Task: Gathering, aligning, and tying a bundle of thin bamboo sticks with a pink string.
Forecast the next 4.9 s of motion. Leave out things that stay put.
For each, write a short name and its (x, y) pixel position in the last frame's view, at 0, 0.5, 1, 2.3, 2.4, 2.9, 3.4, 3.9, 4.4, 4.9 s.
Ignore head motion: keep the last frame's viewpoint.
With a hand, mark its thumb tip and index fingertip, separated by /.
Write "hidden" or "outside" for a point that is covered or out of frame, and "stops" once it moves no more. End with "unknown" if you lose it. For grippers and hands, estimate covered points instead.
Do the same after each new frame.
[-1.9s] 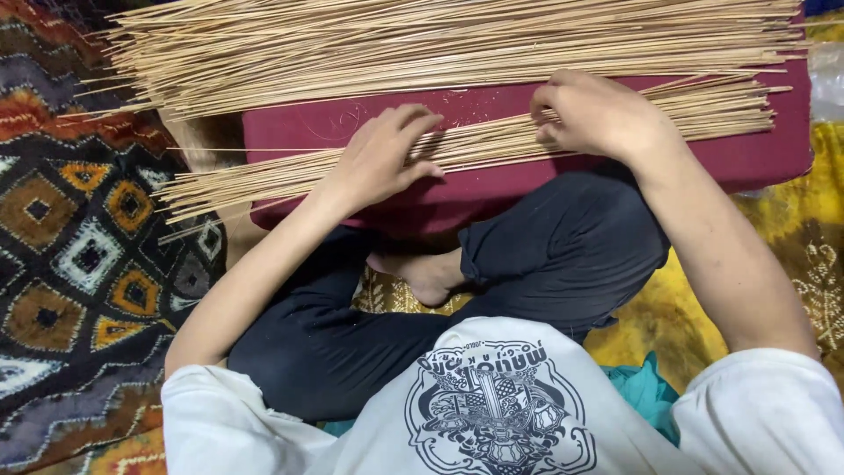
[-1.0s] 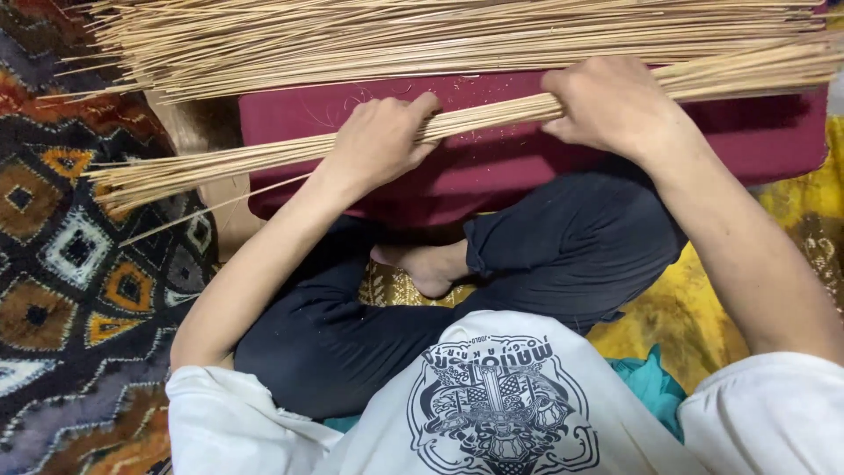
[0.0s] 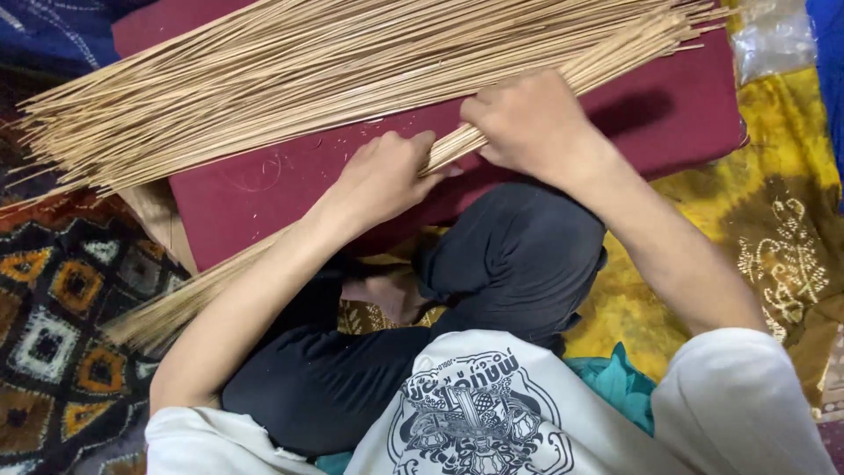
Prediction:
small bundle of bamboo sticks: (429, 158) (313, 201) (341, 201) (381, 198) (383, 190) (353, 182) (356, 196) (342, 192) (353, 182) (385, 157)
left hand: (441, 175)/(422, 161) (437, 164)/(427, 154) (475, 168)/(435, 153) (463, 163)/(427, 189) (463, 161)/(431, 189) (500, 160)/(461, 150) (512, 157)/(478, 146) (490, 148)/(463, 141) (493, 154)/(479, 140) (477, 149)/(429, 135)
right hand: (488, 131)/(488, 118) (696, 20)/(563, 50) (690, 32)/(548, 43) (512, 63)/(537, 97) (517, 66)/(546, 101) (532, 104)/(572, 48) (704, 17)/outside (680, 22)/(552, 31) (514, 113)/(515, 109) (602, 54)/(612, 82)

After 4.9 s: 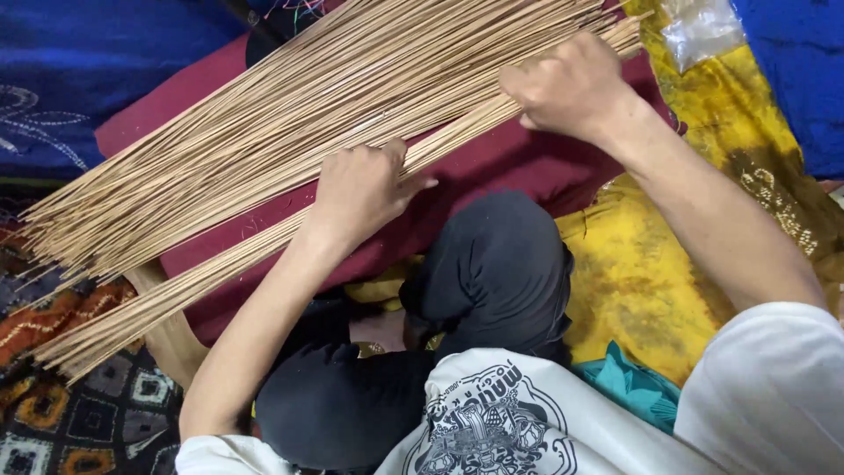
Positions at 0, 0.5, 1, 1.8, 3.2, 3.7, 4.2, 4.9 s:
small bundle of bamboo sticks: (350, 201) (389, 204) (348, 223) (347, 212) (342, 221) (339, 225) (334, 225) (330, 221)
left hand: (433, 178)/(386, 174) (437, 215)/(402, 233) (431, 202)/(398, 172) (413, 204)/(375, 196) (402, 199)/(405, 170) (401, 201)/(385, 200) (400, 205)/(381, 192) (370, 206)/(362, 193)
right hand: (532, 71)/(545, 95) (482, 90)/(516, 121) (478, 107)/(496, 122) (501, 141)/(510, 137) (472, 157)/(473, 131) (463, 167)/(484, 139) stops

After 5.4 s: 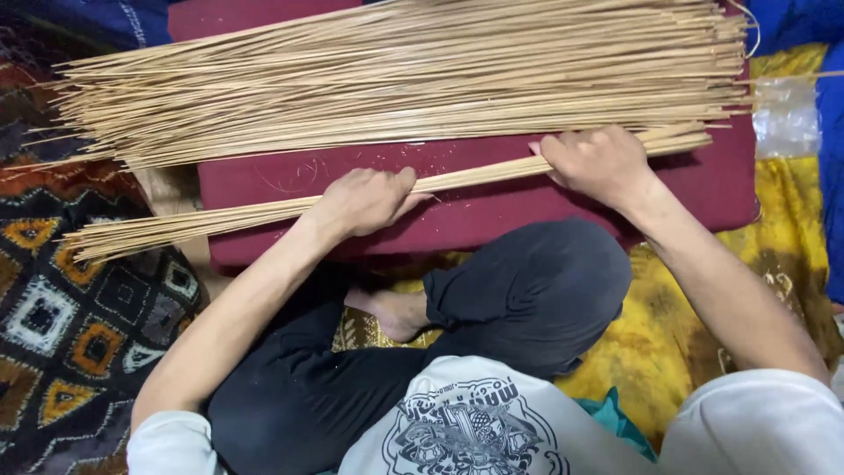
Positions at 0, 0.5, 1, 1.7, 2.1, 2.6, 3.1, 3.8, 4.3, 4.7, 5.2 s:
small bundle of bamboo sticks: (396, 190) (362, 206) (346, 207) (340, 203) (339, 198) (341, 201) (358, 207) (382, 193) (371, 190) (381, 190) (391, 182)
left hand: (419, 198)/(398, 193) (464, 197)/(454, 182) (481, 193)/(478, 176) (487, 192)/(478, 171) (480, 194)/(469, 181) (483, 198)/(473, 186) (506, 204)/(508, 180) (519, 197)/(540, 162) (516, 192)/(538, 160) (506, 183)/(532, 145) (546, 174)/(557, 114)
right hand: (546, 159)/(563, 157) (533, 163)/(542, 158) (539, 197)/(586, 145) (699, 116)/(577, 89) (677, 123)/(557, 105) (539, 168)/(546, 142) (547, 173)/(559, 185) (564, 176)/(579, 174) (562, 181)/(564, 151) (561, 176)/(567, 140) (662, 69)/(658, 65)

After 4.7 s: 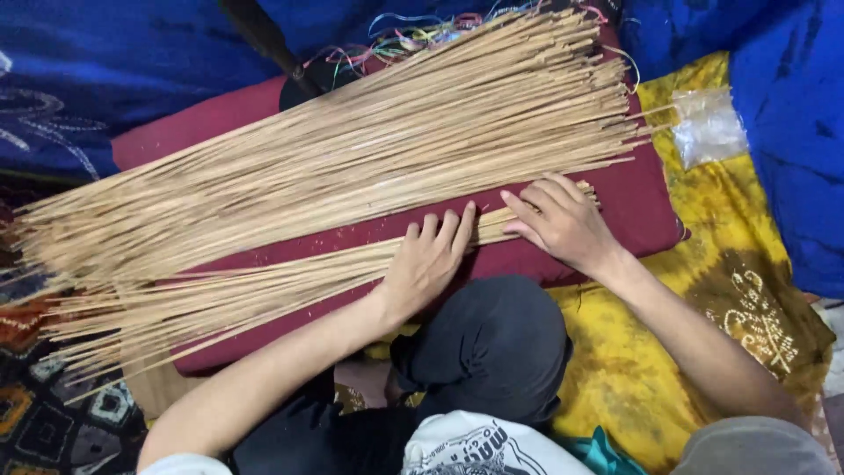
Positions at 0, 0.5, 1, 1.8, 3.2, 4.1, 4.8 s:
pink string: hidden hidden hidden outside (571, 163) (522, 213) (660, 174)
left hand: (455, 242)/(470, 204) (487, 231)/(481, 176) outside outside (467, 190)/(482, 192) (497, 192)/(505, 184) (491, 242)/(499, 194)
right hand: (505, 226)/(501, 193) (565, 119)/(561, 116) outside outside (624, 178)/(614, 179) (574, 188)/(601, 164) (694, 179)/(691, 167)

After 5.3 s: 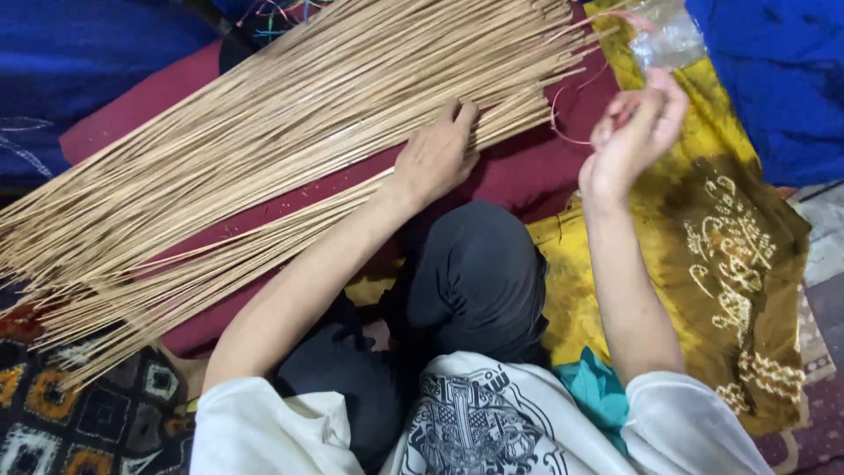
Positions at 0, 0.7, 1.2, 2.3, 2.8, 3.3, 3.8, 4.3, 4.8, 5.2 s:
small bundle of bamboo sticks: (316, 222) (315, 230) (308, 236) (297, 230) (291, 220) (301, 221) (323, 205) (335, 204) stops
pink string: (587, 79) (527, 74) (481, 70) hidden (473, 85) (522, 124) (495, 69) (462, 96) (458, 94) (450, 112)
left hand: (465, 151)/(465, 115) (482, 167)/(466, 153) (478, 167)/(468, 155) (480, 151)/(479, 133) (467, 140)/(460, 140) (476, 147)/(465, 127) (450, 159)/(434, 165) (441, 150)/(426, 129) (438, 145)/(426, 98) (459, 148)/(415, 86)
right hand: (648, 85)/(647, 71) (548, 26)/(509, 28) (547, 43)/(486, 11) (586, 50)/(498, 10) (564, 81)/(476, 54) (483, 96)/(464, 103) (532, 67)/(520, 95) (480, 87)/(477, 116) (486, 84)/(483, 109) (487, 85)/(481, 109)

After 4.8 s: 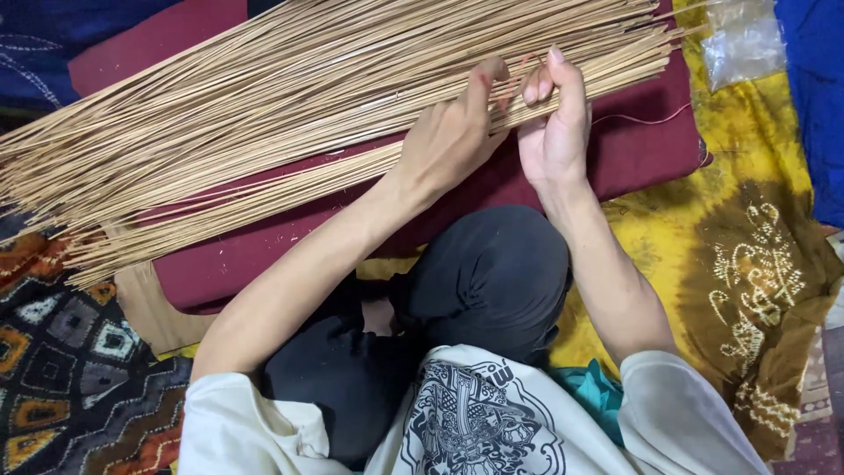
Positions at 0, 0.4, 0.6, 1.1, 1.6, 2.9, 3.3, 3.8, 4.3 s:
small bundle of bamboo sticks: (376, 162) (373, 164) (374, 164) (373, 172) (373, 161) (369, 171) (384, 182) (394, 162) (387, 160)
pink string: (525, 66) (513, 87) (514, 66) (512, 73) (512, 92) (541, 130) (552, 125) (515, 140) (554, 100)
left hand: (488, 120)/(487, 65) (510, 127)/(484, 51) (514, 128)/(489, 96) (512, 143)/(539, 42) (516, 116)/(538, 48) (529, 151)/(529, 155) (545, 177)/(518, 167) (529, 127)/(527, 120) (527, 136)/(501, 127)
right hand: (562, 60)/(552, 89) (563, 62)/(548, 88) (558, 61)/(548, 91) (556, 61)/(547, 90) (563, 57)/(549, 29) (550, 106)/(566, 92) (564, 57)/(556, 54) (530, 89)/(522, 83) outside

